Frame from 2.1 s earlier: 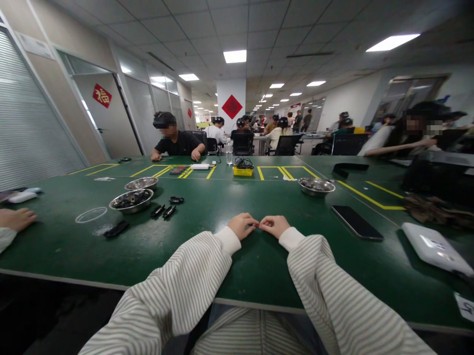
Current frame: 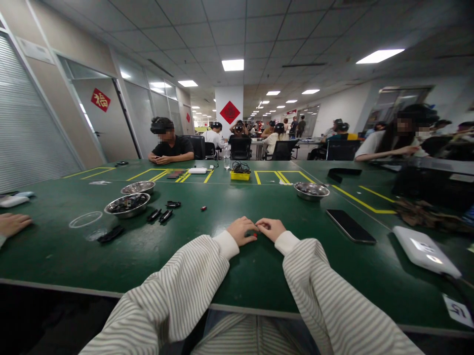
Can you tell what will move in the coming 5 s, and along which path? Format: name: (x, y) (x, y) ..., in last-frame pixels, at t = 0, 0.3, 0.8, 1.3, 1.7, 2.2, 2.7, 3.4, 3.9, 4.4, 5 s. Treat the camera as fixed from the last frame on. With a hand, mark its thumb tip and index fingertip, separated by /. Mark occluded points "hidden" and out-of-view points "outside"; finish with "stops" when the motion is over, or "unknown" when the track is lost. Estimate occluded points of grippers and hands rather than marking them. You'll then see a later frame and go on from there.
small dark metal-tipped part: (204, 208) (213, 212) (229, 220) (248, 229) (249, 231) (248, 226) (248, 225) (248, 225) hidden hidden hidden
left hand: (256, 238)/(259, 232) (213, 211)/(213, 205) (235, 224)/(237, 226) (251, 237)/(252, 230) (250, 236)/(251, 232) (249, 231)/(250, 228) (252, 229)/(251, 226) (252, 228)/(252, 222) (229, 210)/(231, 207) (202, 206)/(203, 202) (202, 206)/(202, 199)
right hand: (259, 227)/(256, 227) (254, 237)/(252, 234) (256, 235)/(253, 232) (256, 231)/(253, 228) (257, 233)/(256, 230) (256, 231)/(253, 226) (256, 228)/(253, 227) (257, 227)/(255, 226) (277, 217)/(276, 217) (335, 225)/(358, 227) unknown

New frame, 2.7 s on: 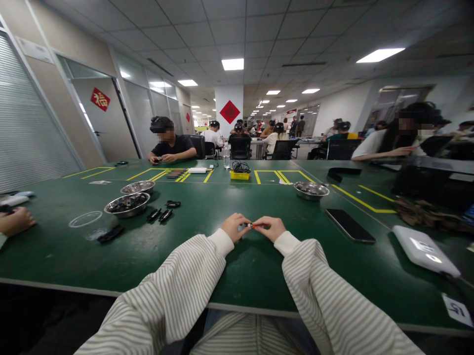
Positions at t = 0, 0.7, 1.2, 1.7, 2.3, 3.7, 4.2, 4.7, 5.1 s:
black smartphone: (350, 225) (350, 225) (350, 225) (346, 221) hidden (350, 211) (349, 220) stops
left hand: (251, 228)/(251, 225) (251, 228)/(252, 222) (228, 210)/(231, 207) (202, 205)/(203, 202) (201, 205)/(202, 199) (202, 206)/(201, 199) (202, 206)/(202, 199) (202, 206)/(202, 199) (204, 206)/(207, 202)
right hand: (255, 228)/(252, 226) (256, 227)/(255, 225) (276, 217)/(276, 217) (335, 224)/(358, 226) unknown

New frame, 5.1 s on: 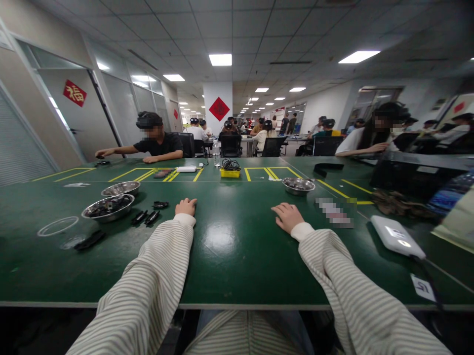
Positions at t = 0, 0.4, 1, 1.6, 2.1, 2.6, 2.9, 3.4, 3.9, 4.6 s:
right hand: (278, 218)/(272, 210) (260, 219)/(255, 217) (260, 219)/(255, 219) (253, 221)/(252, 218) (245, 223)/(245, 221) (243, 222)/(242, 221) (245, 226)/(242, 224) stops

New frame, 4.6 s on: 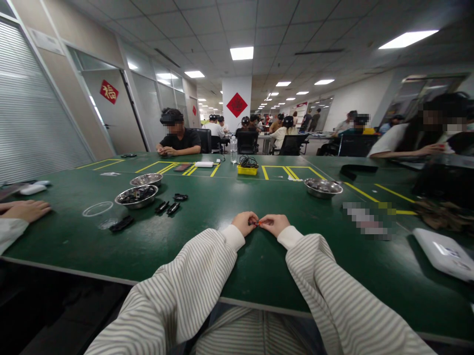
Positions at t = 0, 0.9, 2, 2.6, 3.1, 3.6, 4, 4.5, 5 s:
small dark metal-tipped part: (256, 223) (256, 222) (256, 217) (257, 217) (217, 207) (198, 201) (197, 203) stops
left hand: (254, 227)/(258, 222) (256, 228)/(257, 223) (257, 222)/(259, 218) (258, 223)/(261, 217) (218, 209)/(220, 209) (197, 204)/(198, 197) (203, 203)/(202, 199) (248, 219)/(250, 216) (243, 217)/(245, 214)

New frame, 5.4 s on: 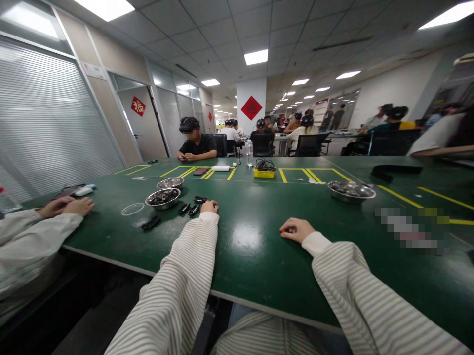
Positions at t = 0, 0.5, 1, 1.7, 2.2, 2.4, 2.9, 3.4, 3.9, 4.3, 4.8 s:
small dark metal-tipped part: (216, 205) (270, 229) (272, 230) (272, 229) (273, 229) (273, 230) (274, 230) (272, 226) (272, 226) (273, 226) hidden
left hand: (218, 207)/(217, 205) (269, 233)/(272, 226) (273, 233)/(272, 231) (274, 233)/(274, 231) (274, 233)/(274, 231) (274, 233)/(274, 231) (274, 233)/(274, 231) (274, 232)/(275, 229) (273, 231)/(275, 226) (273, 229)/(277, 226) (226, 206)/(227, 206)

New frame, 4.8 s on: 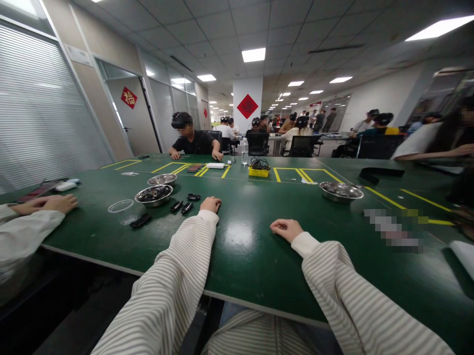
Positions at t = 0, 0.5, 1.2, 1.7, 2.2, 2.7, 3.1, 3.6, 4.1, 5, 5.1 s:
small dark metal-tipped part: hidden hidden (216, 204) (231, 211) (249, 218) (269, 227) (268, 226) (268, 225) (269, 227) (268, 220) (268, 220)
left hand: (219, 204)/(221, 204) (219, 205)/(218, 201) (284, 234)/(283, 230) (219, 206)/(219, 202) (265, 228)/(266, 224) (270, 231)/(269, 228) (269, 231)/(269, 228) (270, 231)/(269, 228) (269, 231)/(269, 228) (269, 224)/(269, 221) (269, 224)/(268, 221)
right hand: (273, 228)/(271, 229) (272, 229)/(271, 230) (282, 220)/(278, 218) (277, 230)/(276, 225) (276, 230)/(276, 228) (275, 229)/(272, 227) (275, 229)/(271, 227) (274, 229)/(270, 226) (274, 229)/(271, 228) (277, 225)/(275, 222) (277, 224)/(275, 222)

